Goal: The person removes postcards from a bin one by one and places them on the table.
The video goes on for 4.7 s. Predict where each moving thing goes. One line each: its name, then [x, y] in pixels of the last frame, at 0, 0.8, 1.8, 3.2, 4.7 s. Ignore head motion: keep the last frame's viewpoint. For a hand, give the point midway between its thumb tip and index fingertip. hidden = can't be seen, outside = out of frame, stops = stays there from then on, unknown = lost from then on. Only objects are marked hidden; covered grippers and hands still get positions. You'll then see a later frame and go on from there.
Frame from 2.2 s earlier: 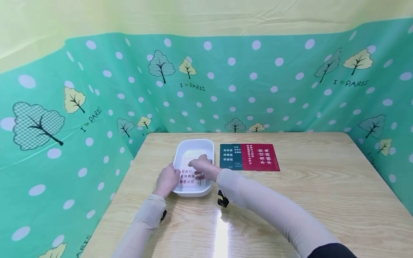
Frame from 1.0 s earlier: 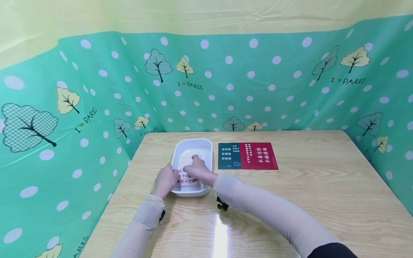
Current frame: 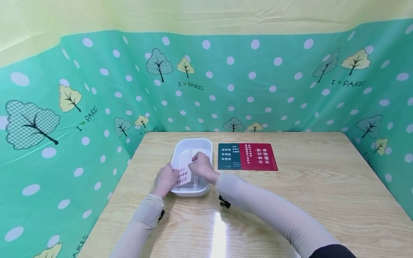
pale pink postcard with red text: [185, 168] [185, 167] [191, 162] [204, 158] [228, 152]
right hand: [188, 164] [189, 164] [196, 160] [211, 156] [236, 152]

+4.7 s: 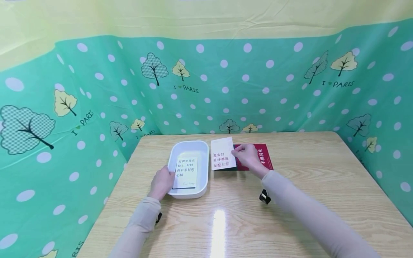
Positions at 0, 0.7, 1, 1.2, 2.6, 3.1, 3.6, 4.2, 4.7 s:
pale pink postcard with red text: [223, 153] [237, 153] [240, 153] [243, 153] [263, 154] [270, 154] stops
right hand: [232, 153] [245, 153] [250, 153] [253, 153] [274, 154] [280, 154] [281, 155] stops

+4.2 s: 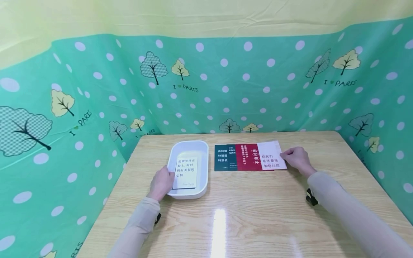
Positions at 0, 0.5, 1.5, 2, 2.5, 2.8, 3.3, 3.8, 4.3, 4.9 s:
right hand: [282, 157] [282, 158] [282, 158] [281, 159] [281, 158] [282, 157] [282, 158] [280, 159] [286, 172] [286, 183]

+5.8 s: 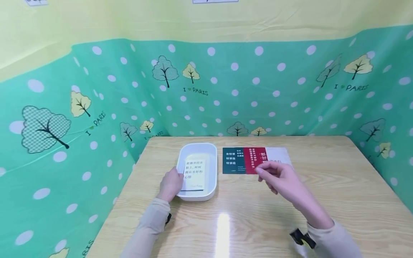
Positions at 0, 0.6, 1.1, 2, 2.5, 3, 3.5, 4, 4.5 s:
left hand: [175, 174] [175, 175] [175, 168] [179, 165] stops
right hand: [254, 172] [211, 156] [199, 163] [196, 162] [194, 162] [194, 168] [198, 170] [198, 168] [203, 164]

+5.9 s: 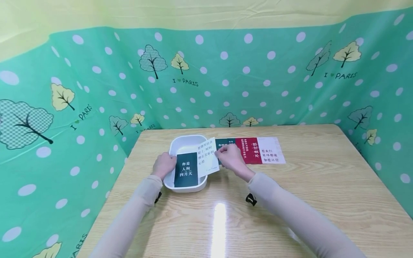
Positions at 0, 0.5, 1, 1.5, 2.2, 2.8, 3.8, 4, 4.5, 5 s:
white postcard with blue-gray text: [208, 158] [212, 159] [218, 159] [223, 164] [224, 175] [223, 181] stops
right hand: [213, 155] [219, 157] [225, 158] [230, 162] [231, 173] [233, 183] [237, 186] stops

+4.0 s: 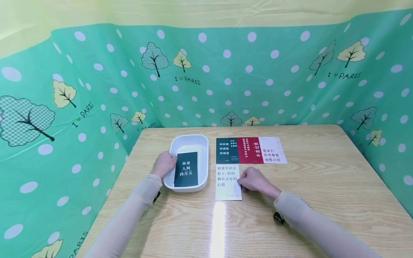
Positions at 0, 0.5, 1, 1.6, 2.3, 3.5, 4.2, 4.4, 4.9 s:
right hand: [239, 186] [239, 186] [239, 185] [239, 185] [240, 183] [228, 146] [199, 149] [191, 153] [185, 163]

